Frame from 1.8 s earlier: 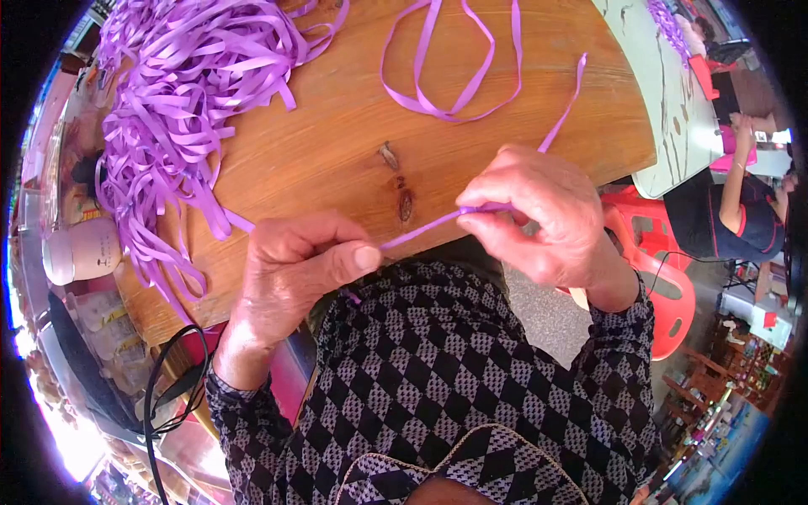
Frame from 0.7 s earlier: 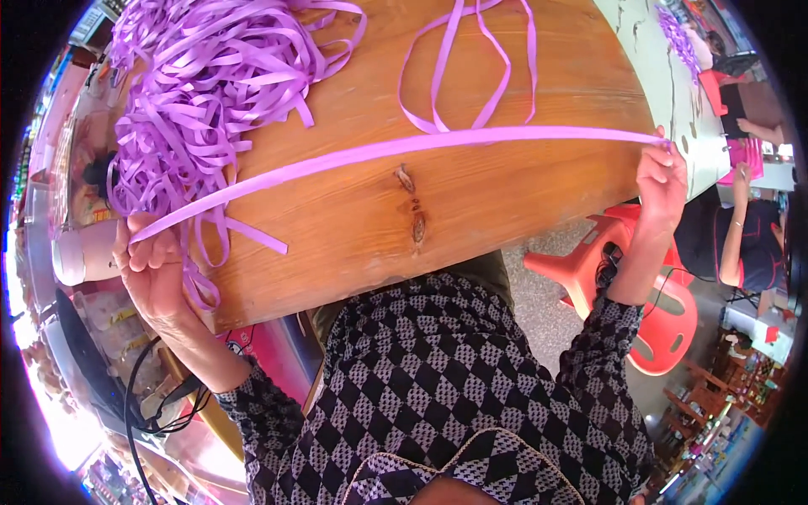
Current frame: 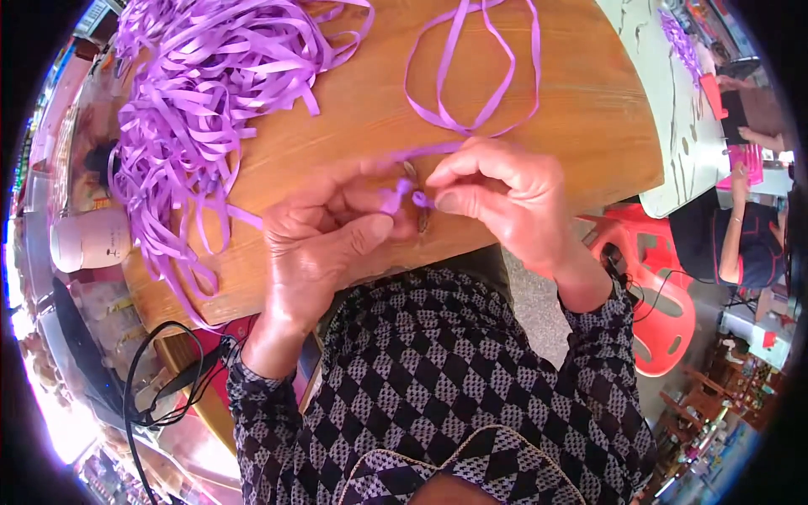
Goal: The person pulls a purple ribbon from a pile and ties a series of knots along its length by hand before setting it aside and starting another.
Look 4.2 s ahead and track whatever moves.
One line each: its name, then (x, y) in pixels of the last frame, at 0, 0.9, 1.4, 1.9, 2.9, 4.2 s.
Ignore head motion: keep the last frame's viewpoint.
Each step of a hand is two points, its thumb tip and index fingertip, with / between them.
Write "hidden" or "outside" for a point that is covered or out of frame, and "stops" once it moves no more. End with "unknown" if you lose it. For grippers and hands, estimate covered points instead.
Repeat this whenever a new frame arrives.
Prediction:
left hand: (390, 216)/(385, 171) (390, 218)/(390, 184) (393, 223)/(391, 205) (390, 210)/(381, 198) (385, 227)/(381, 217) (407, 232)/(406, 228)
right hand: (440, 203)/(435, 173) (415, 200)/(408, 181) (405, 225)/(406, 206) (413, 232)/(406, 198) (413, 234)/(418, 205) (429, 244)/(426, 224)

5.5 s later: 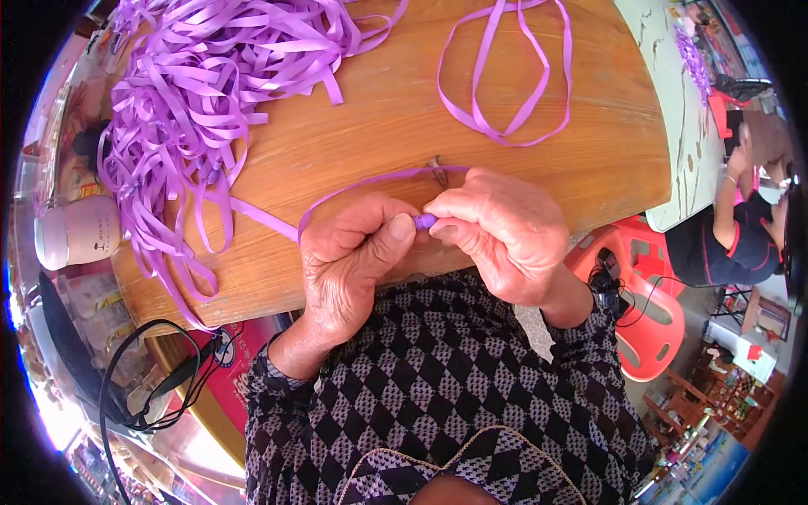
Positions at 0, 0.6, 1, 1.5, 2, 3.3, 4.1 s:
left hand: (407, 215)/(417, 219) (424, 232)/(424, 228) (429, 238)/(427, 234) (421, 233)/(423, 227) (412, 229)/(425, 231) (407, 215)/(409, 220) (414, 222)/(410, 234)
right hand: (433, 227)/(440, 205) (437, 230)/(443, 214) (449, 252)/(448, 224) (451, 244)/(442, 215) (447, 238)/(446, 216) (436, 220)/(439, 216) (430, 232)/(430, 219)

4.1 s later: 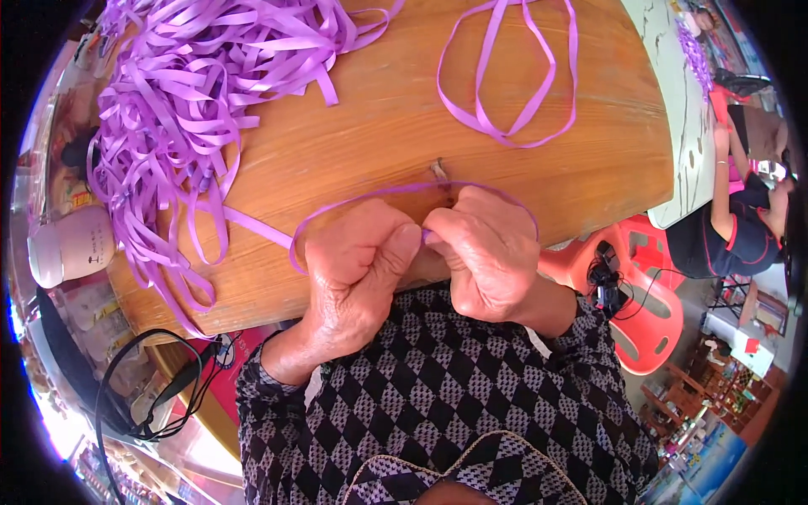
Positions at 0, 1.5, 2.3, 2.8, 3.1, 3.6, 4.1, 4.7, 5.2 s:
purple ribbon: (420, 186) (516, 29) (549, 62) stops
purple ribbon: (254, 225) (254, 225) (247, 225) (267, 211) (359, 193) (281, 240) (277, 249) (269, 312) (270, 333)
left hand: (416, 229)/(412, 241) (405, 217)/(354, 136) (277, 241)/(273, 223) (377, 217)/(379, 194) (394, 203)/(407, 151) (419, 246)/(410, 218) (418, 232)/(408, 197) (377, 216)/(380, 205) (394, 200)/(397, 201)
right hand: (432, 237)/(433, 225) outside (471, 174)/(455, 159) (479, 176)/(482, 167) (427, 220)/(431, 210) (407, 221)/(429, 201) (431, 202)/(426, 208) (411, 234)/(404, 220) (423, 220)/(431, 201)

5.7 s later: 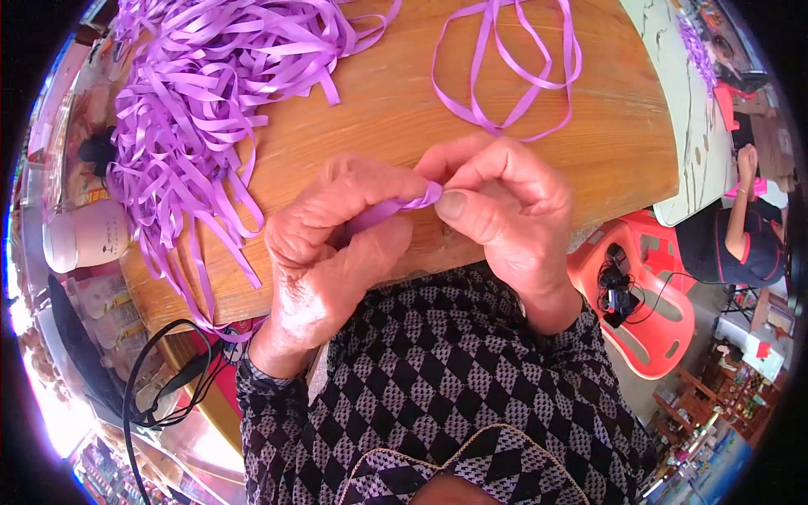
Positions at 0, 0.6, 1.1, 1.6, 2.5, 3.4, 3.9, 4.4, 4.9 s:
purple ribbon: (360, 221) (364, 198) (394, 155) (313, 139) (312, 152) (312, 149) (310, 157) stops
left hand: (397, 224)/(419, 190) (310, 195)/(298, 85) (354, 131)/(393, 40) (410, 197)/(409, 188) (401, 214)/(398, 208) (395, 208)/(397, 211) (394, 217)/(393, 219) (387, 228)/(387, 231) (388, 222)/(389, 224)
right hand: (444, 202)/(448, 192) (459, 241)/(469, 228) (470, 217)/(478, 210) (475, 178)/(477, 152) (444, 210)/(441, 199) (436, 208)/(427, 199) (430, 211)/(426, 210) (423, 219)/(421, 218) (407, 241)/(407, 217)

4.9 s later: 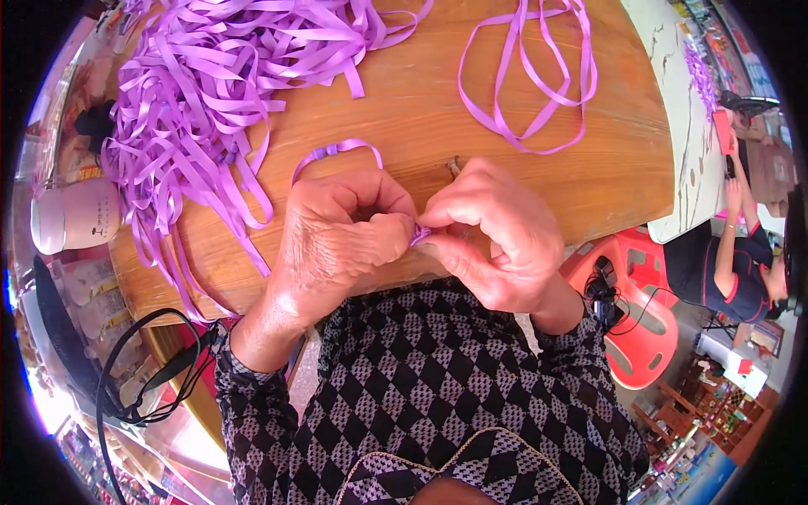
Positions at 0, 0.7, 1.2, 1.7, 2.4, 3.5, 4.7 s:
purple ribbon: (331, 149) (334, 155) (334, 161) (335, 163) (335, 164) (339, 173) (393, 100)
left hand: (406, 222)/(406, 224) (405, 209)/(407, 217) (402, 233)/(405, 230) (407, 254)/(401, 233) (423, 258)/(422, 244) (447, 293)/(435, 281) (63, 93)/(73, 77)
right hand: (425, 242)/(431, 218) (435, 253)/(453, 188) (431, 240)/(439, 221) (447, 245)/(447, 231) (447, 246)/(451, 232) (471, 243)/(475, 247) (598, 165)/(588, 157)

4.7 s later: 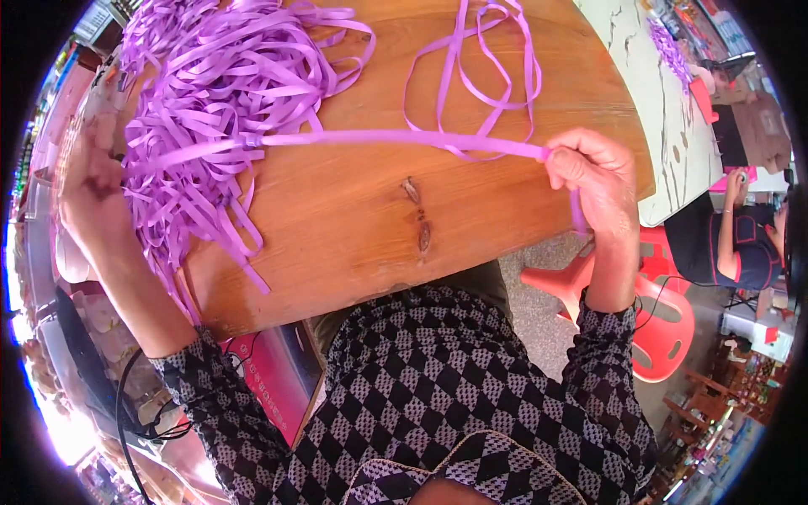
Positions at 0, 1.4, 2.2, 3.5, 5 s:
purple ribbon: (341, 136) (294, 204) (293, 196) (336, 250) (296, 183)
left hand: (83, 142)/(89, 129) (403, 269)/(406, 230) (383, 247)/(373, 230) (290, 199)/(312, 188) (392, 252)/(390, 234)
right hand: (545, 157)/(536, 152) (433, 245)/(419, 228) (393, 246)/(387, 215) (411, 277)/(417, 263) (435, 231)/(425, 225)

